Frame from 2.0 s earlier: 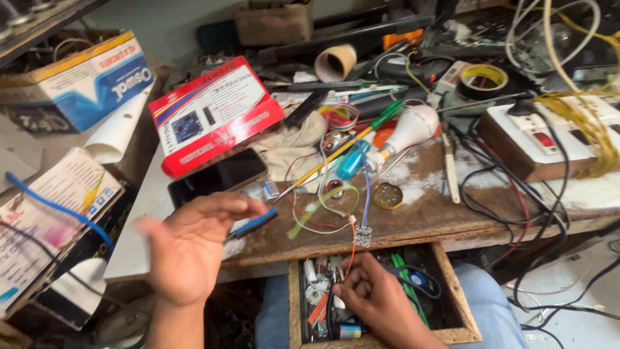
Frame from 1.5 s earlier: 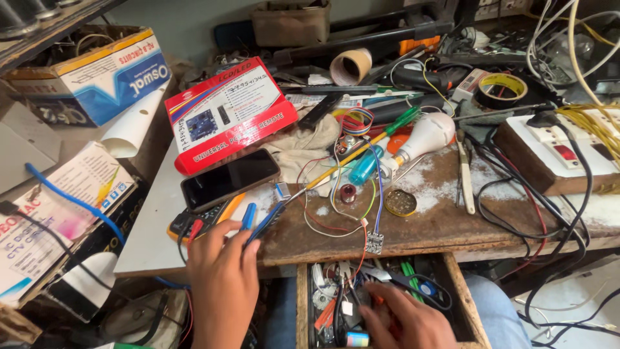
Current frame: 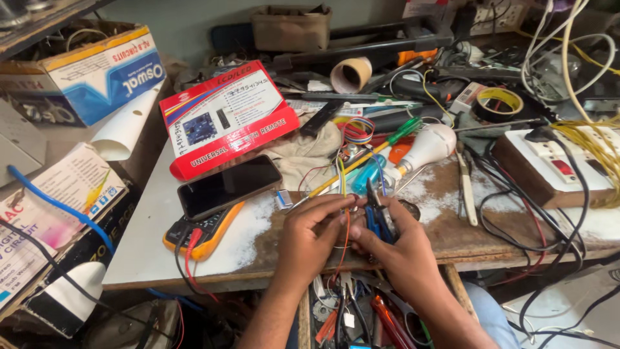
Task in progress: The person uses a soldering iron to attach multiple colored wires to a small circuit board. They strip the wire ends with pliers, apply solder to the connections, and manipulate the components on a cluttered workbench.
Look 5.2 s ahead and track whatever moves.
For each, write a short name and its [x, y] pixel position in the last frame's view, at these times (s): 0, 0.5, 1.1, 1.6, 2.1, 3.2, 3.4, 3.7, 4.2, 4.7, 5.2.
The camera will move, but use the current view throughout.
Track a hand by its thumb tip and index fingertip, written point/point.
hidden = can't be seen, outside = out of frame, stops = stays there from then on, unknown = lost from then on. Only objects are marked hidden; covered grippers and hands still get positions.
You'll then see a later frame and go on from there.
blue-handled wire stripper pliers: [379, 217] [397, 222] [376, 245] [391, 225] [379, 228] [388, 233] [421, 253] [413, 279] [400, 323] stops
yellow and green wire pair: [342, 176] [337, 177] [335, 182] [348, 185] [349, 187] [335, 185] [311, 180] [341, 247] [343, 262] stops
left hand: [342, 218]/[350, 197] [343, 215]/[348, 196] [337, 212]/[341, 195] [337, 215]/[347, 201] [339, 220]/[350, 206] [326, 217]/[339, 203] [316, 209]/[321, 198] [345, 269]/[346, 244] [363, 292]/[368, 270] [371, 294]/[376, 272] [371, 292]/[374, 270]
right hand: [355, 227]/[359, 210] [372, 226]/[374, 206] [358, 247]/[360, 228] [377, 233]/[368, 201] [369, 237]/[358, 206] [377, 240]/[375, 202] [408, 269]/[407, 227] [409, 330]/[398, 286] [415, 348]/[387, 306] [419, 348]/[390, 305] [411, 344]/[390, 303]

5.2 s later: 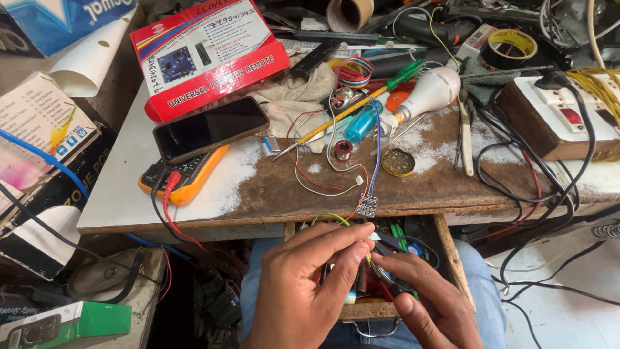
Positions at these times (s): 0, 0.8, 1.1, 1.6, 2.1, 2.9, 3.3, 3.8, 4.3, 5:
blue-handled wire stripper pliers: [390, 280] [383, 281] [396, 289] [389, 325] [408, 295] [393, 295] [394, 295] [392, 297] [390, 301] [402, 300]
yellow and green wire pair: [337, 218] [337, 219] [335, 227] [346, 264] [358, 270] [351, 254] [346, 240] [345, 242] [374, 253] [370, 248]
left hand: [362, 248]/[367, 225] [362, 253]/[368, 231] [352, 255]/[359, 232] [354, 300]/[364, 267] [367, 304]/[371, 267] [365, 289]/[363, 280] [367, 287]/[362, 276] [366, 290]/[361, 280] [374, 290]/[361, 290] [359, 272]/[365, 268]
right hand: [399, 300]/[379, 260] [395, 297]/[375, 264] [376, 296]/[381, 263] [378, 325]/[378, 298] [382, 288]/[391, 275] [382, 297]/[372, 261] [385, 298]/[371, 261] [384, 302]/[368, 264] [386, 300]/[375, 262] [381, 292]/[380, 255]

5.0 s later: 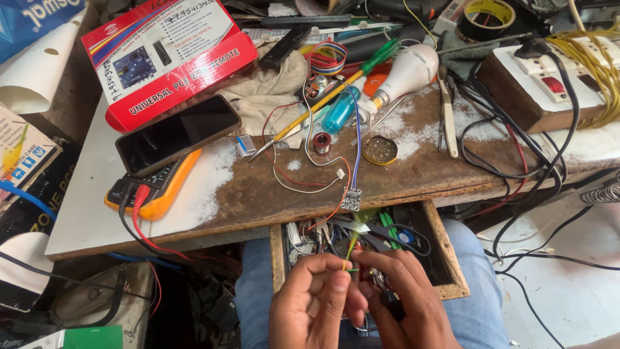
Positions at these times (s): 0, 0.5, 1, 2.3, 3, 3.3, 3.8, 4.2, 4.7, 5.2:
blue-handled wire stripper pliers: [388, 299] [390, 301] [390, 297] [436, 256] [448, 271] [441, 310] [427, 315] [414, 318] [407, 328] [432, 305]
yellow and green wire pair: [352, 247] [344, 225] [350, 224] [340, 258] [389, 290] [384, 305] [375, 320] [376, 312] [377, 304] [378, 295]
left hand: [341, 275]/[348, 269] [358, 282]/[362, 280] [367, 290]/[360, 283] [265, 281]/[294, 267] [303, 289]/[306, 250] [373, 297]/[379, 288] [367, 302]/[365, 298] [360, 303]/[358, 305] [366, 298]/[369, 302] [377, 312]/[369, 285]
right hand: [367, 292]/[362, 254] [374, 299]/[367, 257] [381, 296]/[369, 257] [411, 255]/[406, 239] [411, 276]/[411, 266] [389, 307]/[411, 282] [370, 305]/[395, 297] [368, 319]/[388, 308] [372, 320]/[388, 316] [392, 301]/[408, 288]

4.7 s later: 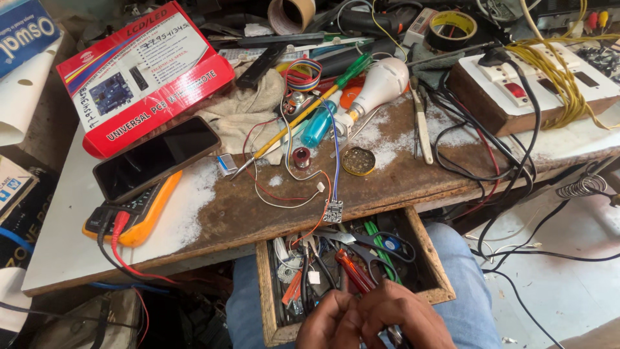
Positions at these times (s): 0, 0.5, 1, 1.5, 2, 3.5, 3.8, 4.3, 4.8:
blue-handled wire stripper pliers: [394, 335] [418, 310] [382, 309] [376, 314] [370, 313] [435, 279] [418, 276] [380, 296] [371, 309]
yellow and green wire pair: [365, 312] [366, 304] [353, 300] [326, 288] [335, 297] [330, 315] [336, 314] [350, 298] [338, 313]
left hand: [356, 307]/[359, 311] [365, 322]/[357, 294] [350, 305]/[348, 299] [351, 314]/[349, 303] [361, 312]/[346, 316] [356, 315]/[348, 282] [355, 317]/[360, 300] [346, 313]/[347, 298] [352, 313]/[347, 305]
right hand: [360, 330]/[375, 325] [380, 308]/[394, 295] [364, 311]/[359, 290] [364, 323]/[353, 295] [359, 315]/[350, 295] [438, 252]/[419, 237] [401, 266]/[397, 233] [367, 295]/[358, 273] [363, 315]/[348, 290]

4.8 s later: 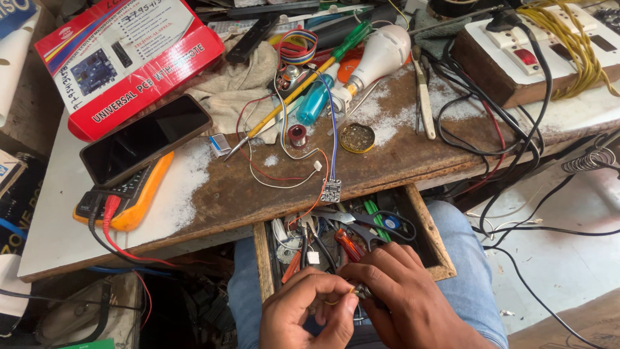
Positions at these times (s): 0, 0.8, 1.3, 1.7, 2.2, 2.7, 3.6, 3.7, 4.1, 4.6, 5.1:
blue-handled wire stripper pliers: [370, 296] [371, 296] [369, 284] [425, 138] [409, 110] stops
yellow and green wire pair: [337, 300] [337, 297] [347, 283] [343, 295] [334, 312] outside outside [293, 292] [307, 237] [309, 197] [314, 184]
small circuit board with attached wires: [330, 191] [330, 191] [330, 191] [330, 191] [330, 191] [330, 191] [330, 191] [330, 191] [330, 191] [342, 187] [348, 179]
left hand: [351, 299]/[346, 291] [354, 304]/[346, 293] [359, 291]/[347, 298] [320, 293]/[319, 274] [275, 310]/[283, 284] outside [302, 313]/[311, 300] [302, 272]/[306, 262] [294, 214]/[294, 209] [299, 202]/[301, 191] [328, 176]/[325, 165]
right hand: [363, 301]/[347, 276] [367, 300]/[350, 275] [363, 297]/[350, 271] [403, 153]/[415, 124] [373, 278]/[364, 244] [426, 305]/[416, 287] [351, 272]/[348, 239] [341, 247]/[342, 215] [338, 208]/[335, 187] [343, 192]/[339, 167] [388, 173]/[381, 158]

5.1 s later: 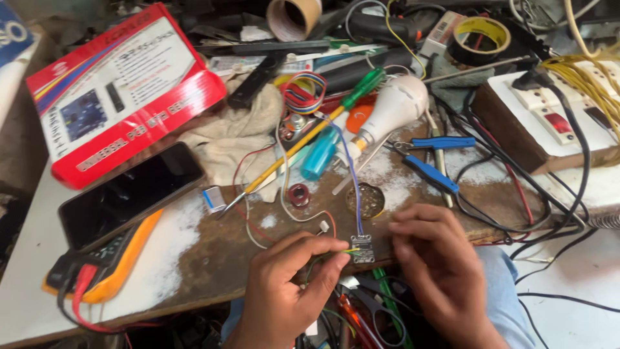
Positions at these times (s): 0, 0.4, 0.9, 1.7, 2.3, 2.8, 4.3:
yellow and green wire pair: [325, 267] [340, 284] [342, 237] [348, 235] [348, 229] stops
small circuit board with attached wires: [362, 249] [362, 249] [356, 248] [315, 244] stops
yellow-handled soldering iron: hidden hidden hidden [559, 154] [504, 217] [473, 199] [459, 185]
left hand: [342, 257]/[338, 244] [350, 254]/[350, 235] [366, 186]/[367, 176] [352, 184]/[354, 175] [352, 181]/[353, 172] stops
right hand: [411, 250]/[404, 233] [607, 277]/outside outside [561, 230]/[552, 228] [534, 221]/[522, 224] [514, 205]/[493, 216] [502, 198]/[481, 201]

